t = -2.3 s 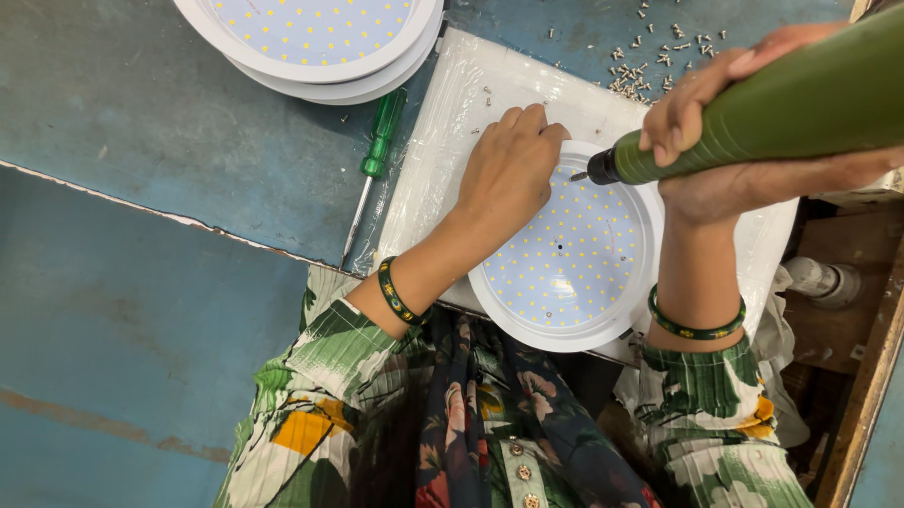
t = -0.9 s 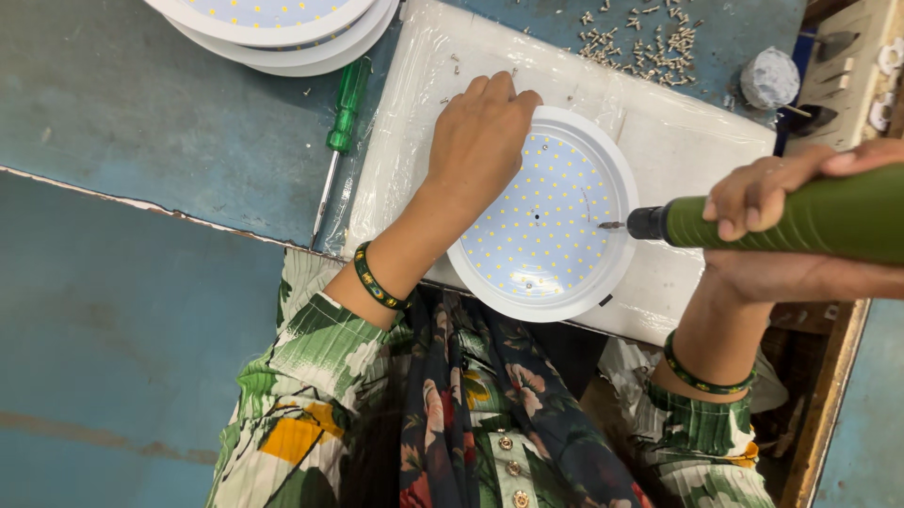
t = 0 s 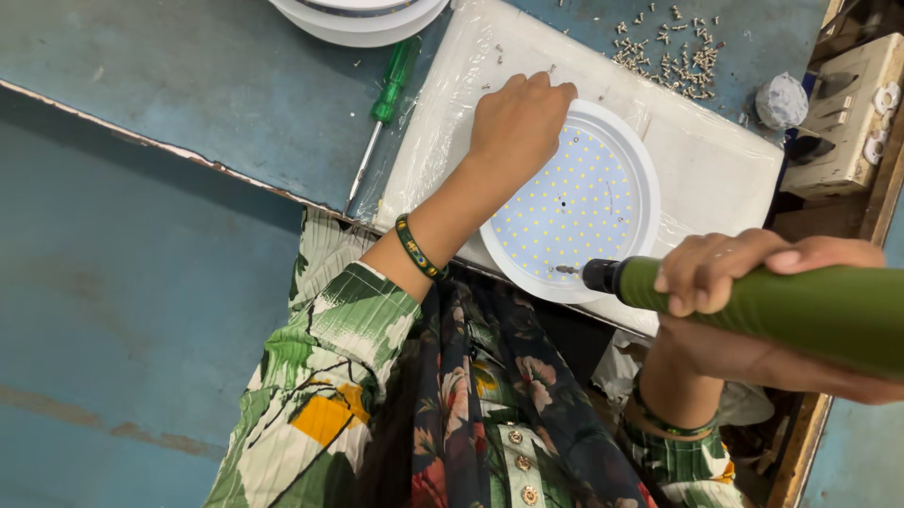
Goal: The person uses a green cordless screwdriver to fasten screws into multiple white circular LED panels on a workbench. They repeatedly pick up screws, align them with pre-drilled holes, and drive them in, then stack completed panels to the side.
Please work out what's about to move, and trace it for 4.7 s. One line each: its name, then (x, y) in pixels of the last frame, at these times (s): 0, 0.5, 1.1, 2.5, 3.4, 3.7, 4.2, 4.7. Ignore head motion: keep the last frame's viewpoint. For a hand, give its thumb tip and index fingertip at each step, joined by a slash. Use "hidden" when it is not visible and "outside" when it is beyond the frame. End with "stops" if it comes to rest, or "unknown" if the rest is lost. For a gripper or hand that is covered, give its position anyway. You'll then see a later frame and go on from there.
green electric screwdriver: (763, 303) (751, 311) (721, 314) (644, 157) (797, 154) (878, 229) outside outside
white round LED panel: (568, 202) (568, 202) (568, 202) (568, 202) (557, 201) (561, 207) (615, 159) outside
left hand: (540, 120)/(559, 106) (539, 122)/(562, 104) (541, 122)/(567, 98) (538, 133)/(539, 116) (538, 122)/(541, 104) (541, 127)/(541, 116) (583, 71)/(580, 40) outside
right hand: outside/(786, 268) (903, 422)/(768, 268) (855, 411)/(704, 279) (755, 250)/(620, 122) outside/(802, 105) outside outside outside

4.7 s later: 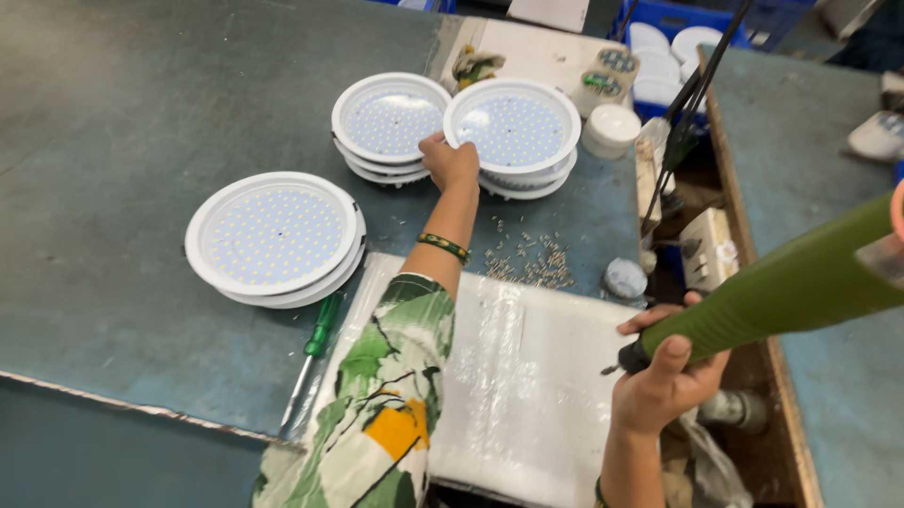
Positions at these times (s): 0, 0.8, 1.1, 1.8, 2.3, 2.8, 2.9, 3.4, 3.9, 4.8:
green electric screwdriver: (777, 294) (672, 306) (690, 316) (698, 327) (714, 322) stops
white round LED panel: (511, 127) (478, 173) (478, 173) (478, 173) (478, 173) hidden hidden hidden hidden hidden
white round LED panel: (271, 233) (266, 239) (287, 221) (458, 334) (459, 353) (461, 352) (461, 347) (450, 354) (458, 347) (460, 350)
left hand: (468, 146)/(443, 135) (352, 297)/(332, 248) (311, 281)/(313, 266) (417, 406)/(433, 401) (432, 443)/(430, 399) (424, 423)/(421, 394) (416, 396)/(413, 374) (438, 371)/(438, 334) stops
right hand: (679, 342)/(692, 305) (652, 330)/(665, 285) (666, 340)/(665, 296) (695, 356)/(694, 319) (658, 360)/(673, 327) (618, 362)/(648, 334) (603, 362)/(632, 334) (537, 350)/(541, 331) (520, 388)/(519, 361) (536, 354)/(517, 353)

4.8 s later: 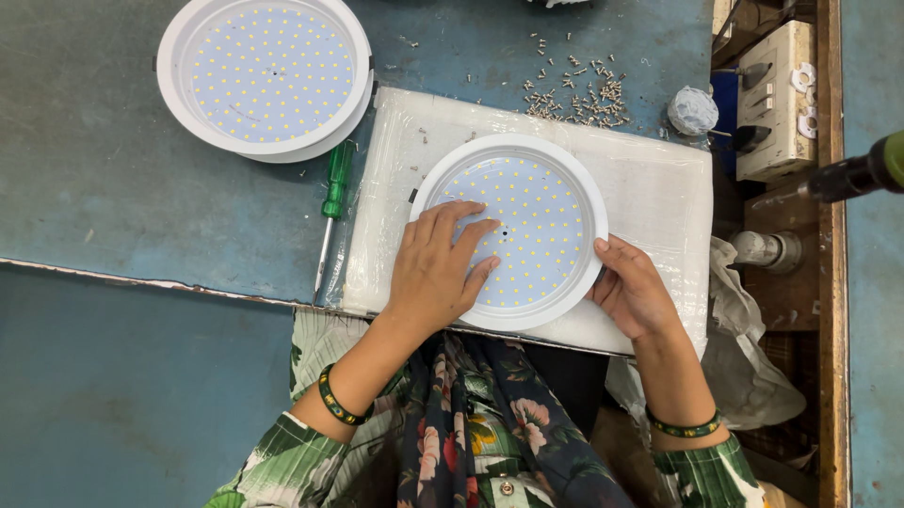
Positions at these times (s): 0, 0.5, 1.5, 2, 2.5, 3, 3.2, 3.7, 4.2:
white round LED panel: (508, 233) (509, 231) (515, 246) (528, 235) (527, 245) (519, 242) stops
left hand: (494, 264)/(492, 222) (495, 283)/(496, 221) (513, 281)/(512, 230) (505, 285)/(541, 245) (505, 305)/(567, 260) (543, 296)/(568, 225) (551, 285)/(564, 213) (564, 275)/(560, 206) (565, 271)/(555, 202)
right hand: (600, 240)/(572, 237) (611, 256)/(579, 235) (602, 270)/(573, 268) (617, 277)/(588, 270) (603, 290)/(572, 276) (596, 292)/(570, 274) stops

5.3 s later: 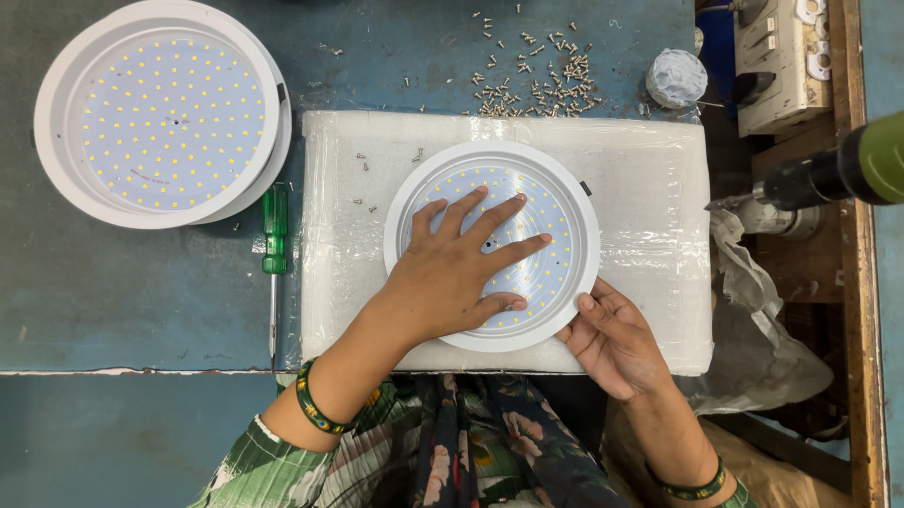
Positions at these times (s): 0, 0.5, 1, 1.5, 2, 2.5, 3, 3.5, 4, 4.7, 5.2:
green electric screwdriver: (855, 167) (855, 167) (855, 167) (871, 242) (870, 331) outside outside (839, 376) (825, 364) (849, 275) (830, 258)
small metal screw: hidden hidden hidden hidden hidden hidden hidden (539, 272) (537, 276) (567, 227) (564, 229)
left hand: (521, 309)/(546, 241) (528, 313)/(552, 246) (374, 226)/(387, 198) (383, 236)/(395, 229) (381, 180)/(388, 150) (387, 154)/(386, 143) (488, 273)/(486, 263) (515, 320)/(519, 273) (526, 327)/(530, 273) (559, 255)/(581, 204) (555, 254)/(578, 209)
right hand: (584, 293)/(555, 269) (592, 297)/(565, 270) outside outside (880, 342)/outside outside outside outside outside outside/(824, 210) (894, 348)/(773, 203)

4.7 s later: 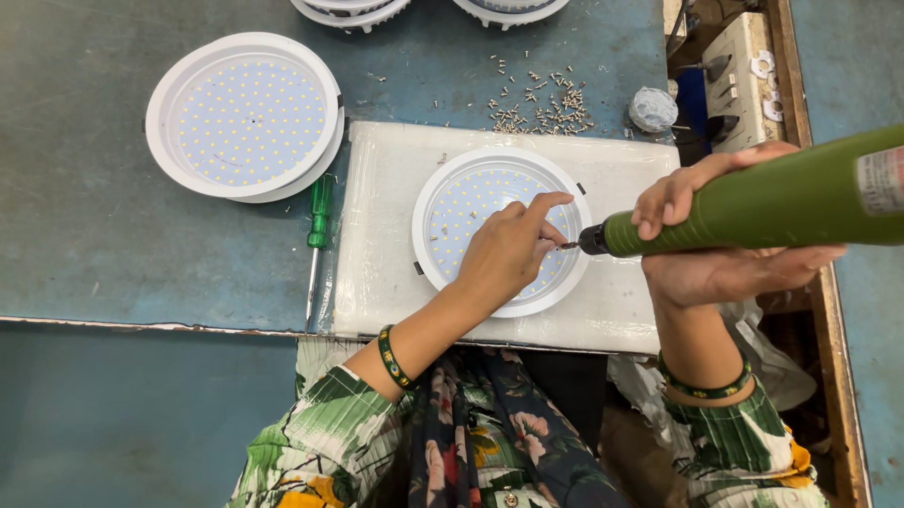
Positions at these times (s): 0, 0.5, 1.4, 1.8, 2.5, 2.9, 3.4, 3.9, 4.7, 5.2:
green electric screwdriver: (756, 205) (744, 199) (696, 194) (733, 189) (765, 233) (760, 220) (730, 228) (683, 237) (670, 233) (605, 217)
white round LED panel: (501, 231) (501, 231) (501, 231) (501, 231) (501, 231) (501, 231) (501, 231) (501, 231) (529, 240) (525, 250)
small metal screw: (473, 214) (473, 214) (473, 214) hidden hidden hidden (520, 268) (524, 260) (523, 265) (484, 254)
left hand: (552, 247)/(568, 198) (548, 248)/(566, 205) (530, 276)/(540, 245) (520, 256)/(537, 234) (471, 220)/(474, 214) (499, 258)/(513, 252) (504, 273)/(515, 262) (504, 269)/(513, 263) (458, 209)/(441, 181) (459, 245)/(456, 211)
right hand: (832, 273)/(739, 173) (800, 261)/(706, 176) (787, 242)/(671, 175) (872, 235)/(715, 174) outside/(727, 221) outside/(721, 207) outside/(743, 189) (859, 282)/(738, 188) (845, 269)/(733, 218) (727, 253)/(644, 206)

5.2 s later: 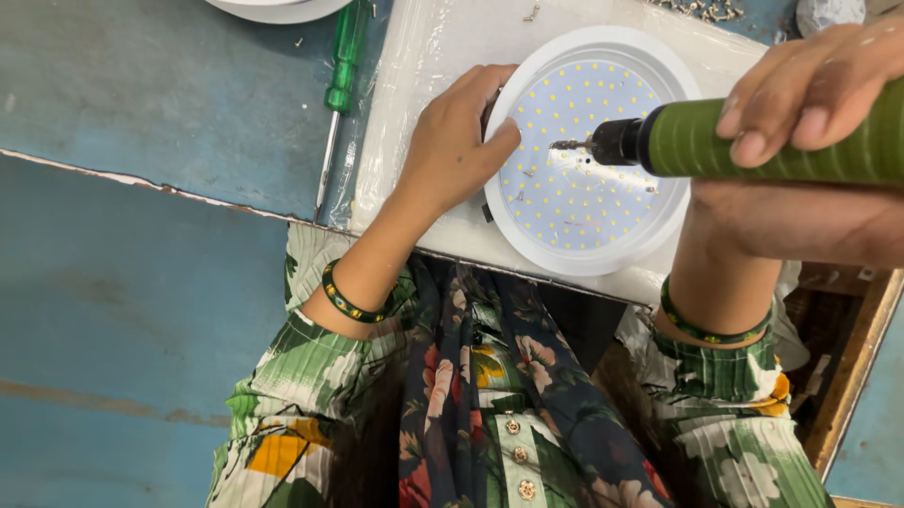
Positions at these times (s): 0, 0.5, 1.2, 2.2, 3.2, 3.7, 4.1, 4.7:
green electric screwdriver: (763, 137) (826, 79) (814, 52) (821, 16) (898, 221) (872, 225) (874, 221) (850, 228)
small metal screw: (557, 145) (636, 92) (614, 72) (617, 79) (603, 73) stops
small metal screw: (528, 174) (528, 174) (528, 174) (528, 174) (566, 208) (584, 224) (574, 222) (554, 222)
left hand: (514, 123)/(521, 73) (510, 105)/(508, 75) (510, 105)/(505, 82) (513, 111)/(512, 77) (516, 159)/(521, 156) (568, 218)/(561, 205) (561, 216)/(559, 204) (525, 211)/(544, 213)
right hand: outside/(823, 134) outside outside/(873, 29) outside outside outside outside outside/(816, 186)

